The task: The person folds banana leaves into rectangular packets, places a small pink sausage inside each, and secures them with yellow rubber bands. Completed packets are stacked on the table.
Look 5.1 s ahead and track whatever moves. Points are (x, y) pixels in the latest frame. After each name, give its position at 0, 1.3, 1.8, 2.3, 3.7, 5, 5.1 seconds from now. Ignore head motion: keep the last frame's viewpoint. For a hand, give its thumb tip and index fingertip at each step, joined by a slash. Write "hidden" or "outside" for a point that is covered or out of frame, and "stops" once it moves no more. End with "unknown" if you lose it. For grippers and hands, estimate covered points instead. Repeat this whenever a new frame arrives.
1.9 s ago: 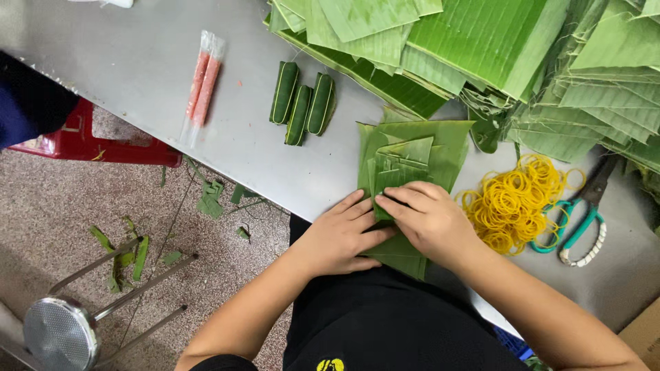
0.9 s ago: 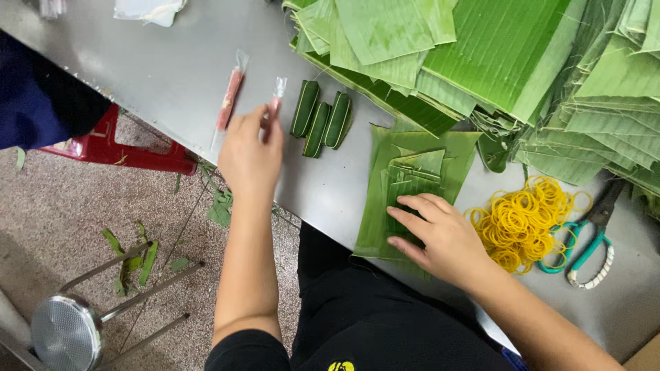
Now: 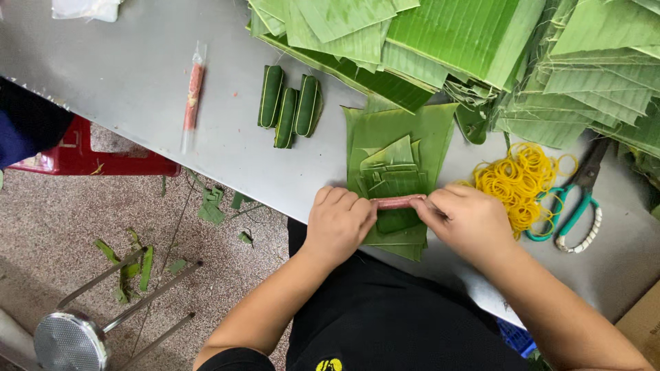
banana leaf wrap (packet): (392, 180) (385, 165) (383, 194) (381, 195) (393, 161) (372, 187) (377, 181)
left hand: (375, 206)/(364, 211) (378, 187)/(379, 172) (357, 248)/(372, 229) (371, 209)/(375, 196) (384, 175)/(385, 154) (392, 195)/(378, 164) (396, 199)/(383, 160)
right hand: (416, 206)/(431, 210) (401, 193)/(393, 177) (394, 224)/(389, 196) (402, 217)/(396, 193) (399, 177)/(397, 149) (386, 232)/(376, 196) (382, 236)/(368, 197)

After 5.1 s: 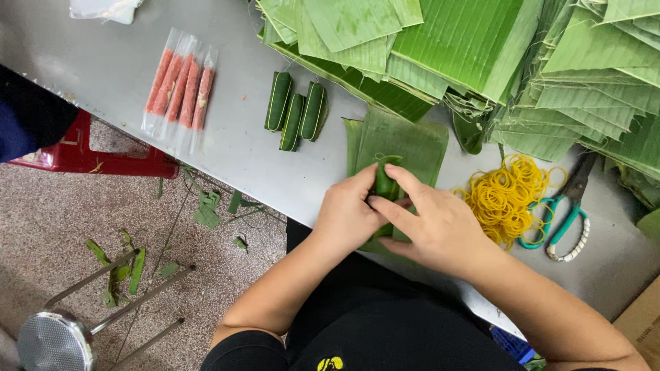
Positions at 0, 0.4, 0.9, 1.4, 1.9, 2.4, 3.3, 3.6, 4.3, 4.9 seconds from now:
banana leaf wrap (packet): (385, 185) (403, 220) (403, 224) (413, 239) (412, 225) (424, 255) (411, 214) (404, 211) (389, 199) (410, 249)
left hand: (402, 203)/(390, 167) (389, 259)/(390, 167) (402, 231)/(400, 184) (384, 230)/(420, 250) (402, 264)/(407, 184) (413, 278)/(429, 219) (412, 254)/(402, 169) (409, 253)/(397, 165) (391, 245)/(379, 159) (392, 285)/(405, 192)
right hand: (387, 240)/(377, 200) (409, 254)/(404, 202) (402, 246)/(397, 198) (399, 240)/(400, 224) (429, 203)/(419, 186) (434, 221)/(422, 220) (478, 201)/(490, 177) (435, 247)/(451, 211) (495, 162)/(500, 160) (433, 205)/(425, 206)

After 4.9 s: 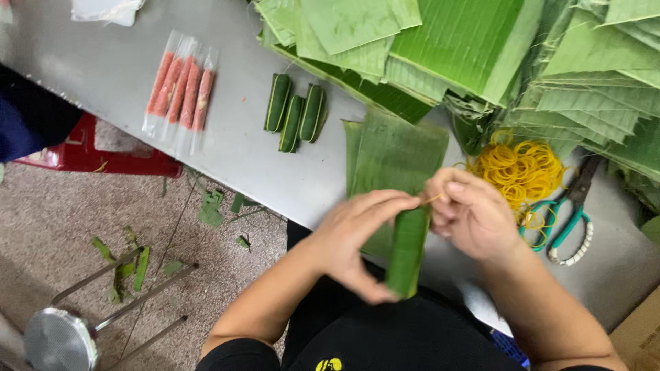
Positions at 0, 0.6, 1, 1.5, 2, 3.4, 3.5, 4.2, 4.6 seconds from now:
banana leaf wrap (packet): (407, 250) (363, 180) (383, 213) (398, 220) (334, 191) (280, 120) stops
banana leaf wrap (packet): (349, 24) (349, 24) (349, 24) (349, 24) (349, 24) (400, 183) (382, 186) (418, 199) (390, 236)
yellow rubber band: (433, 199) (386, 201) (407, 192) (417, 232) hidden hidden hidden hidden hidden
left hand: (389, 286)/(402, 193) (351, 208)/(374, 147) (403, 236)/(362, 184) (396, 260)/(400, 171) (332, 226)/(328, 149) (386, 178)/(390, 164) (348, 151)/(350, 142) (404, 223)/(417, 208) (361, 178)/(391, 179)
right hand: (431, 205)/(423, 207) (400, 260)/(405, 245) (409, 202)/(398, 164) (415, 227)/(396, 187) (385, 159)/(380, 159) (431, 188)/(418, 202) (477, 209)/(462, 233) (428, 197)/(430, 153) (398, 276)/(364, 233)

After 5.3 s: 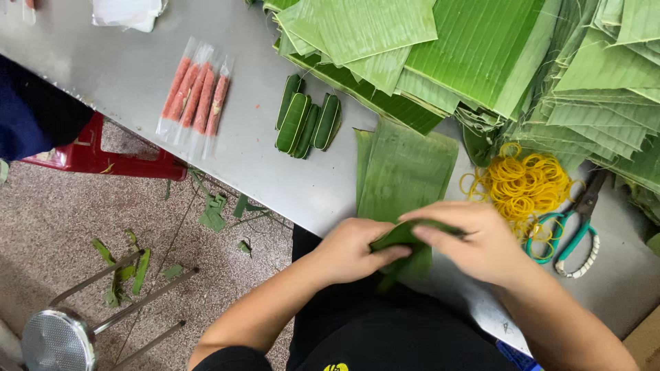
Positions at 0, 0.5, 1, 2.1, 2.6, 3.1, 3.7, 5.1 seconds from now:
pink sausage in plastic sleeve: (217, 105) (217, 105) (220, 94) (392, 216) (398, 217) hidden hidden hidden
banana leaf wrap (packet): (410, 242) (399, 187) (395, 186) (396, 184) (400, 187) (399, 187) (399, 200) (397, 198)
left hand: (403, 265)/(402, 242) (393, 261)/(388, 239) (230, 108)/(211, 88) (372, 218)/(363, 222) (389, 230)/(386, 214) (388, 214)/(383, 200) (398, 258)/(403, 242) (389, 222)/(388, 203)
right hand: (431, 226)/(422, 212) (397, 231)/(381, 211) (394, 241)/(376, 220) (415, 219)/(427, 221) (410, 229)/(401, 209) (408, 215)/(405, 198) (414, 226)/(405, 207) (404, 227)/(402, 202)

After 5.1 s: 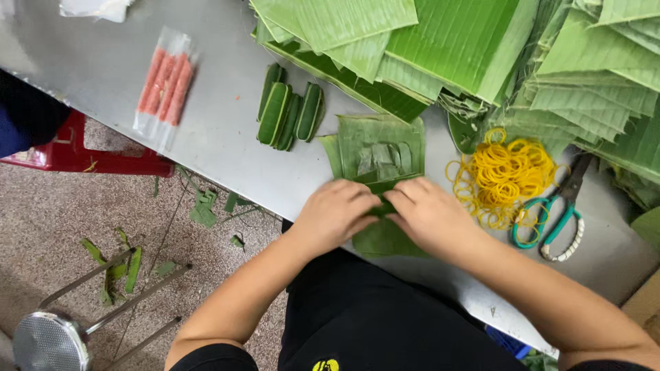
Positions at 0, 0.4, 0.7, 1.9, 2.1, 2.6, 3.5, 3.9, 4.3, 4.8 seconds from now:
banana leaf wrap (packet): (383, 191) (379, 177) (377, 174) (366, 180) (372, 187) (389, 213) (406, 244) (401, 237) (397, 231) (412, 234)
left hand: (375, 215)/(374, 196) (370, 196)/(368, 182) (371, 185)/(366, 171) (381, 189)/(372, 150) (379, 204)/(377, 170) (381, 259)/(379, 168) (387, 244)/(403, 208) (380, 229)/(404, 224) (387, 260)/(401, 194) (418, 262)/(407, 193)
right hand: (391, 219)/(388, 194) (387, 205)/(382, 186) (384, 184)/(384, 163) (387, 191)/(389, 150) (390, 229)/(378, 190) (397, 251)/(391, 201) (397, 246)/(385, 231) (380, 241)/(377, 215) (410, 205)/(402, 200) (423, 201)/(405, 195)

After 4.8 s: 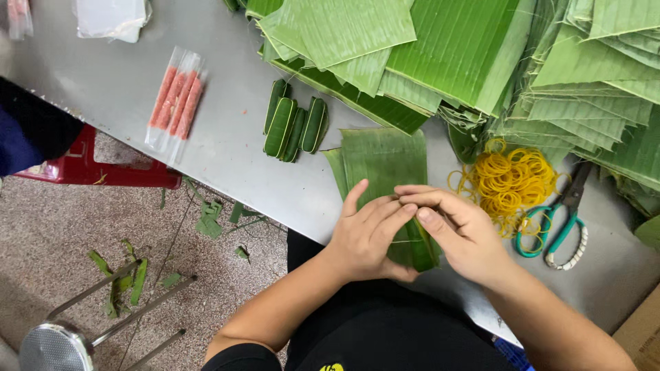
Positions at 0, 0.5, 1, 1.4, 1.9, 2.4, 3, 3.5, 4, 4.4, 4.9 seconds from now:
banana leaf wrap (packet): (417, 242) (409, 237) (375, 230) (378, 197) (338, 170) (373, 224) (395, 225) (335, 185) (300, 126) (293, 132) (293, 132)
yellow rubber band: hidden hidden (406, 219) (383, 220) (380, 211) (401, 195) (414, 236) hidden hidden hidden hidden
pale banana leaf sheet: (353, 29) (353, 29) (353, 29) (353, 29) (353, 29) (353, 29) (353, 29) (353, 29) (336, 39) (350, 131) (287, 160)
left hand: (422, 270)/(411, 202) (407, 276)/(399, 193) (363, 278)/(391, 190) (388, 242)/(366, 164) (354, 200)/(343, 149) (395, 245)/(358, 185) (403, 267)/(395, 178) (339, 225)/(326, 142) (296, 164)/(297, 120) (337, 177)/(346, 144) (266, 159)/(280, 147)
right hand: (427, 210)/(409, 204) (462, 174)/(466, 168) (423, 214)/(415, 212) (407, 258)/(397, 254) (440, 264)/(411, 258) (407, 205)/(406, 162) (412, 235)/(391, 200) (395, 140)/(395, 136) (375, 78)/(371, 69) (389, 200)/(392, 166) (537, 194)/(518, 232)

